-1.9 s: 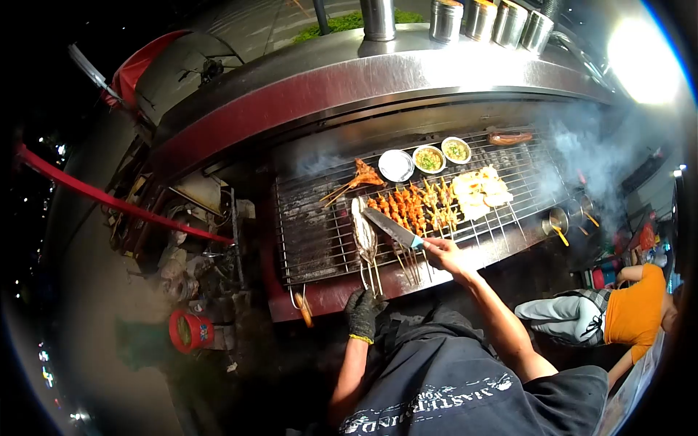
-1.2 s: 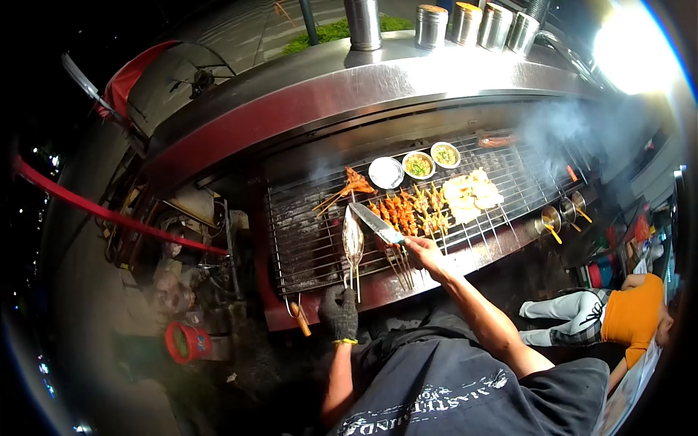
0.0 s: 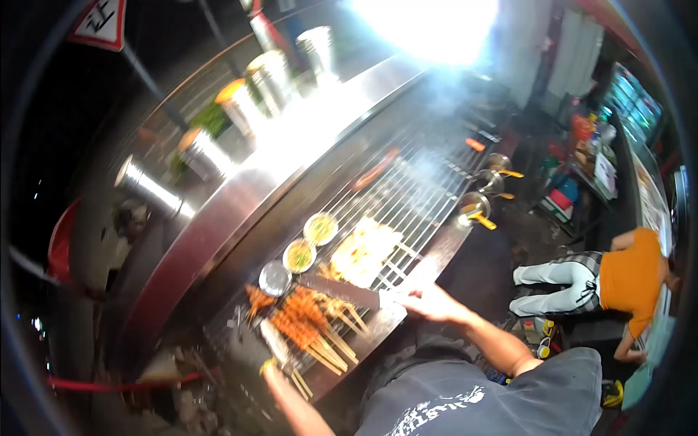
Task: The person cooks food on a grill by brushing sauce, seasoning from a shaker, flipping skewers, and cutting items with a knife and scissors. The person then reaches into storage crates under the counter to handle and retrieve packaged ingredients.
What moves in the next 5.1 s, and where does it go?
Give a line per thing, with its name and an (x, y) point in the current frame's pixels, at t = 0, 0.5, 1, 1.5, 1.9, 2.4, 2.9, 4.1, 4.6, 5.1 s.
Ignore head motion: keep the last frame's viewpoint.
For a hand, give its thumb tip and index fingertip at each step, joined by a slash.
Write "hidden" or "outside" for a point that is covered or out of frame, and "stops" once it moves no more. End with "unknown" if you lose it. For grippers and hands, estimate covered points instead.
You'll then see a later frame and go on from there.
left hand: (244, 327)/(245, 324) (292, 416)/(291, 415) outside outside outside outside outside outside outside outside
right hand: (399, 297)/(390, 295) (438, 66)/(442, 65) (409, 113)/(409, 107) outside outside outside outside outside outside outside

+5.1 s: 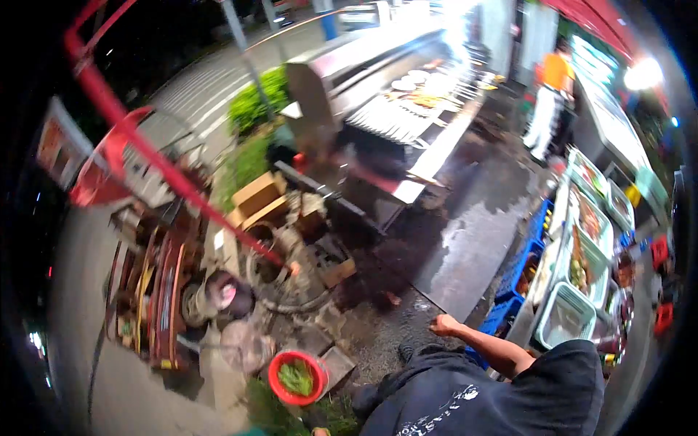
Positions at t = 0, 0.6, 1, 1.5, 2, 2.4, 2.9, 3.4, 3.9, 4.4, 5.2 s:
yellow-handled basting brush: hidden (487, 87) (487, 87) (487, 87) (486, 85) (480, 61) (421, 94) (409, 90) (408, 86) stops
left hand: (334, 376)/(330, 374) (454, 208)/(457, 210) (445, 139)/(448, 139) (443, 117)/(444, 121) (445, 116)/(448, 120) (441, 119)/(445, 122) (440, 118)/(443, 120) (441, 118)/(445, 122) stops
right hand: (430, 330)/(435, 329) (490, 267)/(489, 272) (508, 179)/(507, 183) (498, 99)/(499, 101) (488, 82)/(488, 85) (487, 59)/(487, 61) (424, 81)/(423, 84) (412, 82)/(413, 85) (411, 77)/(410, 82) stops

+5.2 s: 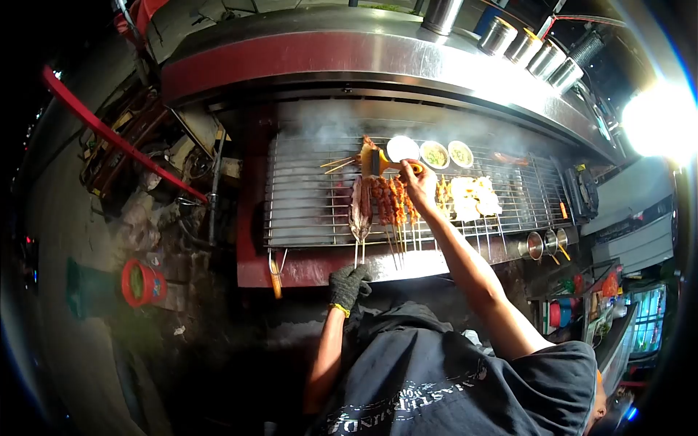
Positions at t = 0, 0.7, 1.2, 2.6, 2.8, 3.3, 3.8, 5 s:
skewered whole fish: (361, 210) (363, 207) (361, 203) (370, 199) (365, 200) (356, 201) stops
yellow-handled basting brush: (385, 165) (394, 219) (473, 217) (533, 256) stops
dark-handled basting brush: (554, 257) (554, 257) (554, 257) hidden (558, 247) (474, 177) (352, 233) (355, 209)
left hand: (363, 266)/(366, 274) (364, 268)/(352, 270) (363, 256)/(368, 264) (376, 257)/(374, 260) (374, 259)/(369, 265) (356, 257)/(360, 261) (359, 260)/(351, 264) (349, 261)/(356, 261)
right hand: (402, 163)/(401, 163) (421, 213)/(415, 216) (502, 225)/(494, 226) (560, 248)/(555, 249) (572, 244)/(569, 248) (497, 184)/(496, 179) (379, 266)/(365, 250) (376, 201)/(370, 193)

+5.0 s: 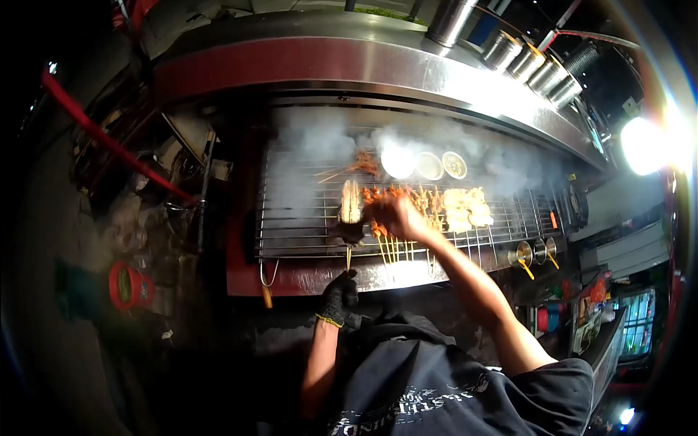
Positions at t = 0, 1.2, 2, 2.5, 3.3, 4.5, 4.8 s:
dark-handled basting brush: (354, 227) (509, 220) (544, 257) (545, 253) (563, 234) (472, 196) (484, 240)
left hand: (343, 274)/(351, 274) (372, 287)/(367, 284) (403, 264)/(390, 267) (412, 254)/(401, 262) (402, 260)/(411, 268) (419, 299)/(422, 295) (425, 269)/(430, 264)
right hand: (374, 217)/(369, 208) (519, 234)/(513, 232) (542, 262)/(540, 262) (544, 255)/(540, 257) (569, 246)/(568, 243) (454, 236)/(452, 221) (466, 271)/(460, 258)

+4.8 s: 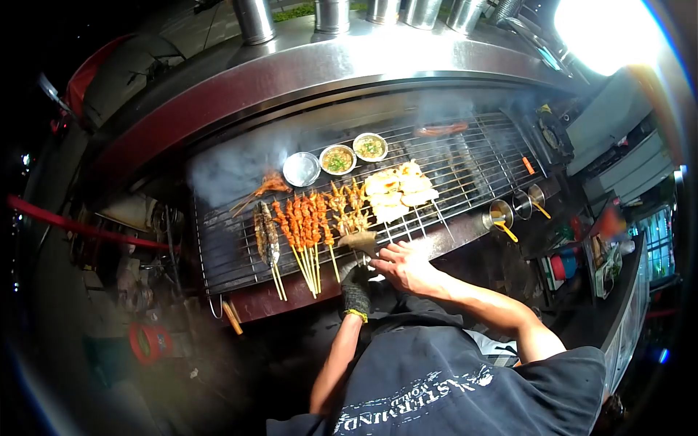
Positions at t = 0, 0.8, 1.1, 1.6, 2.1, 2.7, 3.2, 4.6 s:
dark-handled basting brush: (363, 244) (478, 195) (466, 195) (440, 197) (369, 195) (370, 230) (461, 199) (529, 219)
left hand: (362, 271)/(368, 263) (376, 259)/(376, 256) (383, 262)/(383, 260) (380, 270)/(382, 274) (371, 275)/(370, 279) (368, 269)/(372, 272) (371, 262)/(376, 266) (323, 332)/(309, 335)
right hand: (385, 271)/(374, 259) (499, 210)/(496, 204) (490, 212)/(486, 205) (467, 212)/(463, 205) (398, 224)/(389, 212) (395, 268)/(382, 253) (481, 218)/(479, 210) (469, 289)/(470, 292)

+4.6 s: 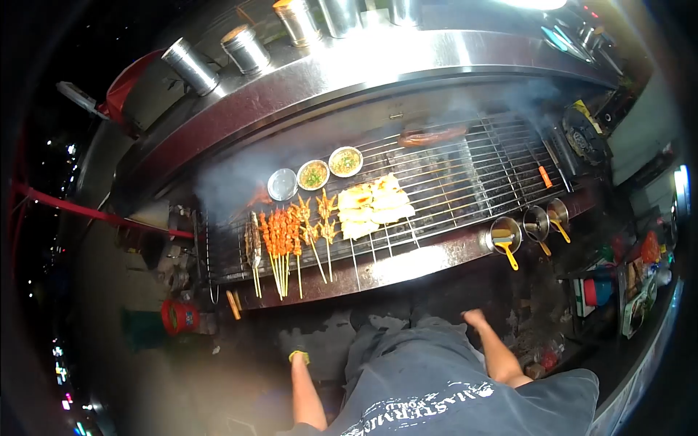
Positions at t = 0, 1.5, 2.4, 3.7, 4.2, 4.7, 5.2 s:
wire grill brush with wooden handle: (233, 304) (417, 188) (482, 175) (468, 165) (211, 296) (220, 300) (204, 311)
left hand: (297, 330)/(288, 330) (321, 361)/(320, 337) (334, 331)/(332, 320) (310, 334)/(310, 323) (236, 322)/(234, 321) (222, 303)/(214, 297) (252, 296)/(246, 297)
right hand: (464, 312)/(466, 315) (411, 250)/(414, 231) (498, 194)/(507, 210) (475, 212)/(480, 219) (272, 353)/(267, 333) (299, 342)/(305, 331) (313, 338)/(320, 330)

